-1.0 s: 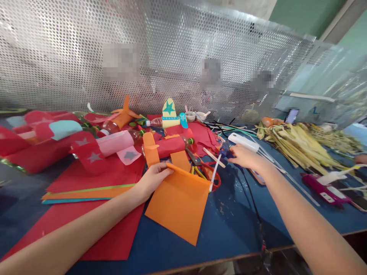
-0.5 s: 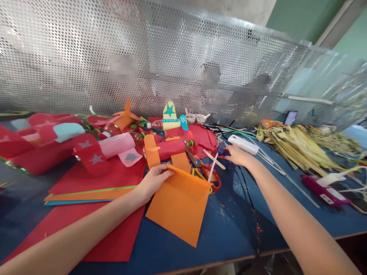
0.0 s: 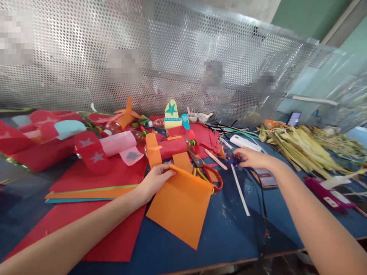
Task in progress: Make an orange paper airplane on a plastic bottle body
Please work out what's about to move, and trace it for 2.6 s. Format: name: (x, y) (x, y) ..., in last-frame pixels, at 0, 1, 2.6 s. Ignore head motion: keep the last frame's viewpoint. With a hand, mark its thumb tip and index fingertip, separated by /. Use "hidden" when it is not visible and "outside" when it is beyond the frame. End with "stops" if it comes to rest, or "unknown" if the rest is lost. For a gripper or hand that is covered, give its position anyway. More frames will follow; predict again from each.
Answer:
orange paper sheet: (181, 206) (182, 200) (186, 201)
left hand: (179, 173)/(180, 173) (178, 169)/(178, 169) (176, 159)/(174, 161)
right hand: (239, 165)/(232, 158) (217, 159)/(218, 161) unknown

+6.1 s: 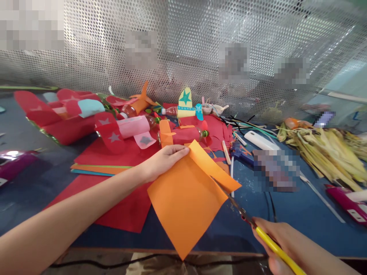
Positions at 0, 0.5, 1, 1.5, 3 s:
orange paper sheet: (188, 199) (191, 208) (191, 209) (190, 201) (195, 212)
left hand: (193, 149)/(192, 159) (196, 153)/(195, 166) (196, 153)/(196, 167) (196, 155)/(196, 166) (197, 172)/(209, 154)

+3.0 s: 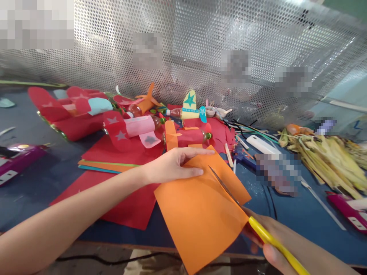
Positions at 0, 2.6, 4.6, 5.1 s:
orange paper sheet: (201, 210) (196, 226) (204, 226) (203, 228)
scissors with yellow and red handles: (248, 216) (240, 218) hidden hidden
left hand: (203, 172)/(214, 155) (206, 192)/(220, 162) (208, 198)/(222, 164) (209, 201)/(224, 166)
right hand: (257, 242)/(225, 218) (257, 251)/(246, 243) unknown

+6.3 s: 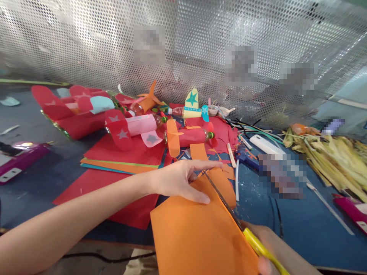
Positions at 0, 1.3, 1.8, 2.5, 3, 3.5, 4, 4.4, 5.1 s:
orange paper sheet: (201, 232) (201, 229) (200, 230) (186, 212) (185, 192) stops
orange paper strip: hidden hidden hidden (212, 166) (216, 163) (210, 174) (208, 161) (207, 160) (219, 150)
scissors with yellow and red handles: (241, 227) (238, 223) (241, 193) (244, 166) (238, 157) (237, 165) (240, 154) (242, 151) (253, 147)
left hand: (212, 204)/(225, 167) (211, 203)/(222, 166) (210, 201)/(221, 165) (197, 181)/(210, 150) (188, 163)/(199, 157) (213, 180)/(209, 178) (206, 162)/(202, 168) (204, 160)/(198, 158) (168, 134)/(166, 123)
right hand: (261, 256)/(227, 247) (247, 252)/(217, 237) unknown

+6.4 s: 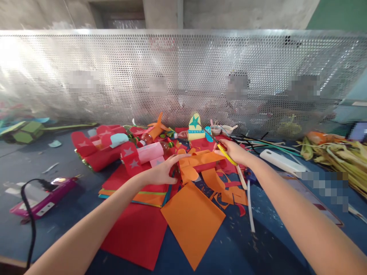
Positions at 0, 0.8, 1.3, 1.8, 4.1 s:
orange paper strip: (206, 158) (207, 158) (230, 177) (204, 155) (212, 175)
scissors with yellow and red handles: (220, 146) (226, 146) (255, 154) hidden (242, 179)
red bottle airplane with orange wings: (199, 164) (200, 161) (209, 158) stops
left hand: (175, 180)/(189, 156) (176, 177)/(190, 152) (231, 180)/(229, 180) (213, 150)/(212, 155) (223, 169)/(221, 158)
right hand: (213, 153)/(216, 150) (214, 151)/(220, 149) (234, 164)/(243, 161) unknown

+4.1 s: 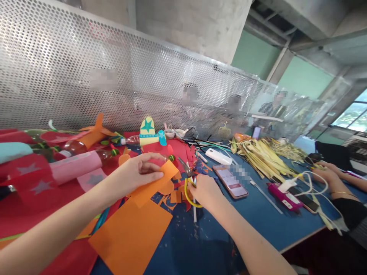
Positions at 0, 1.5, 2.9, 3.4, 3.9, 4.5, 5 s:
orange paper strip: (155, 183) (181, 174) (166, 202) (166, 202) (166, 202) (166, 202) (161, 201)
scissors with yellow and red handles: (189, 180) (192, 195) (192, 195) (193, 196) (191, 183) (168, 179) (159, 176)
red bottle airplane with orange wings: (146, 162) (149, 167) (141, 163) (142, 164) (137, 160) stops
left hand: (165, 175)/(164, 164) (124, 188)/(125, 166) (121, 181)/(117, 166) (122, 181)/(117, 167) (117, 178)/(111, 165) stops
right hand: (189, 182)/(194, 186) (192, 174)/(192, 172) (203, 173)/(204, 175) (193, 190)/(202, 191) (194, 182)/(196, 180) (171, 165)/(170, 166) (179, 191)/(169, 187)

